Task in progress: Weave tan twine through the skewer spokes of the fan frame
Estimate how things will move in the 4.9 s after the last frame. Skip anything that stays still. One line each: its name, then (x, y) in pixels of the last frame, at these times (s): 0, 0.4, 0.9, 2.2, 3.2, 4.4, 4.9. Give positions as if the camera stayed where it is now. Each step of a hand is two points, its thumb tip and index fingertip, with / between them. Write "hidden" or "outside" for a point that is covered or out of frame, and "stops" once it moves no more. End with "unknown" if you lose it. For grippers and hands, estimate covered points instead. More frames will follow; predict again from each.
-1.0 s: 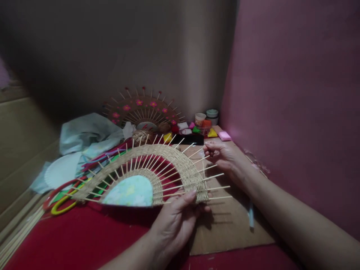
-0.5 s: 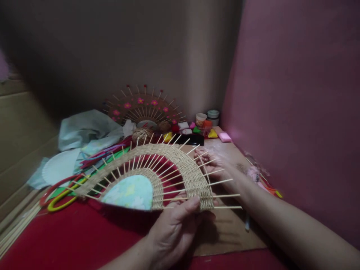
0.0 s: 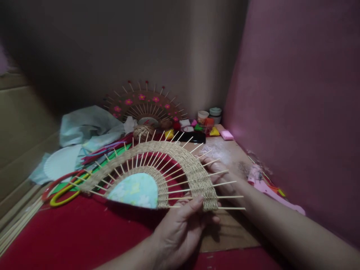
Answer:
woven skewer fan frame with pale blue center: (156, 170) (155, 171) (155, 173) (164, 191) (163, 190) (167, 190) (167, 191)
left hand: (204, 196)/(210, 193) (236, 255)/(244, 267) (174, 174)/(178, 166) (181, 197)/(192, 188) (183, 201)/(193, 190) (200, 143)/(202, 147) (193, 137)/(193, 139)
right hand: (193, 162)/(190, 157) (191, 158)/(189, 157) (192, 160)/(196, 159) (198, 152)/(200, 151) (190, 159)/(189, 156) (192, 158)/(194, 156) (191, 160)/(193, 158)

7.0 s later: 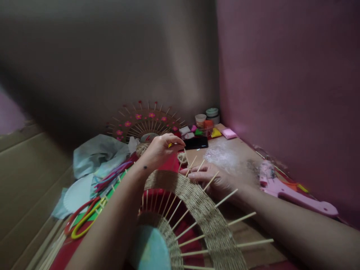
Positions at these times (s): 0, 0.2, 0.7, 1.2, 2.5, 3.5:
tan twine with small ball: (182, 157) (182, 158) (180, 159) (180, 160) (179, 160) (165, 165)
left hand: (183, 147)/(185, 147) (182, 149)/(183, 151) (170, 155)/(173, 159) (172, 161)/(176, 165) (169, 150)/(173, 153) (153, 161)/(153, 164)

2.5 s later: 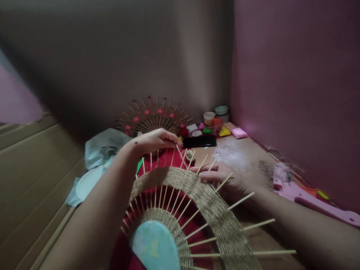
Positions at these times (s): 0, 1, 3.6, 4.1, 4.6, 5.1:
woven skewer fan frame with pale blue center: (177, 207) (177, 206) (176, 180) (176, 165) (185, 161) (188, 160)
tan twine with small ball: (188, 157) (173, 162) (168, 173) (166, 174) stops
left hand: (178, 147)/(182, 149) (161, 156)/(161, 160) (143, 156)/(140, 158) (141, 147)/(139, 150) (146, 150)/(148, 153) (135, 154)/(137, 156)

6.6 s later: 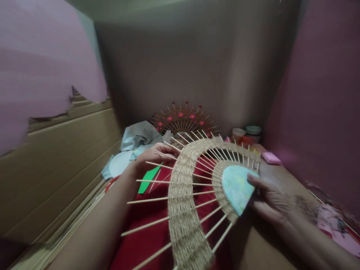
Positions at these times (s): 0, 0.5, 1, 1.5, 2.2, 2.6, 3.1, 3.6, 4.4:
woven skewer fan frame with pale blue center: (215, 173) (218, 170) (220, 166) (222, 164) (221, 165) (216, 167) (224, 160) (227, 159) (228, 160)
tan twine with small ball: (167, 177) (163, 178) (161, 175) (164, 175) (163, 180) (156, 183) (161, 180) (156, 182) (158, 181)
left hand: (178, 162)/(183, 156) (168, 157)/(176, 156) (162, 148)/(167, 154) (172, 155)/(172, 155) (178, 164)/(183, 159) (186, 161)/(190, 154) (169, 165)/(172, 163) (164, 171)/(167, 168) (157, 167)/(160, 168)

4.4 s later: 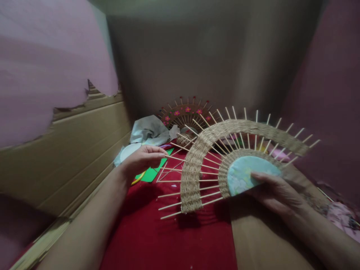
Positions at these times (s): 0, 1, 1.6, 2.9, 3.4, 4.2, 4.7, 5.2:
woven skewer fan frame with pale blue center: (234, 153) (236, 154) (233, 153) (240, 144) (229, 147) (222, 150) (231, 146) (234, 146)
tan twine with small ball: (165, 170) (165, 171) (164, 176) (164, 171) (159, 183) (156, 180) (158, 175) (159, 174)
left hand: (165, 157)/(167, 158) (167, 160)/(166, 164) (180, 171)/(182, 171) (161, 165)/(170, 162) (170, 176)/(178, 171) (164, 176)/(170, 174) (159, 169)/(157, 175) (153, 170)/(160, 164)
right hand: (250, 174)/(245, 160) (249, 175)/(244, 162) (249, 172)/(246, 158) (250, 170)/(248, 160) (241, 174)/(239, 160) (224, 173)/(231, 162) (229, 168)/(233, 160) (224, 166)/(230, 156)

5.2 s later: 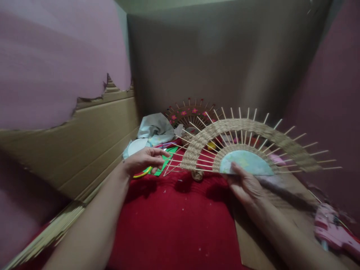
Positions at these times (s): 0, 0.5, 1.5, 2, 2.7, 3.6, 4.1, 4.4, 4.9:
woven skewer fan frame with pale blue center: (241, 146) (237, 148) (239, 147) (243, 148) (239, 149) (232, 157) (229, 160) (227, 161) (224, 161)
tan twine with small ball: (169, 167) (168, 169) (187, 179) (198, 178) (199, 176) (199, 176) (196, 179) (183, 179) (177, 176)
left hand: (164, 163)/(170, 159) (167, 166)/(170, 167) (184, 173)/(193, 163) (186, 158)/(184, 167) (183, 154)/(178, 162) (183, 158)/(181, 162) (184, 158)/(181, 164) (184, 160)/(182, 170) (177, 176)/(178, 184)
right hand: (230, 163)/(236, 156) (231, 165)/(233, 157) (235, 164)/(238, 158) (231, 165)/(234, 161) (225, 173)/(222, 171) (223, 171)/(223, 170) (205, 181)/(201, 183) (189, 169)/(192, 169) (184, 169)/(186, 170)

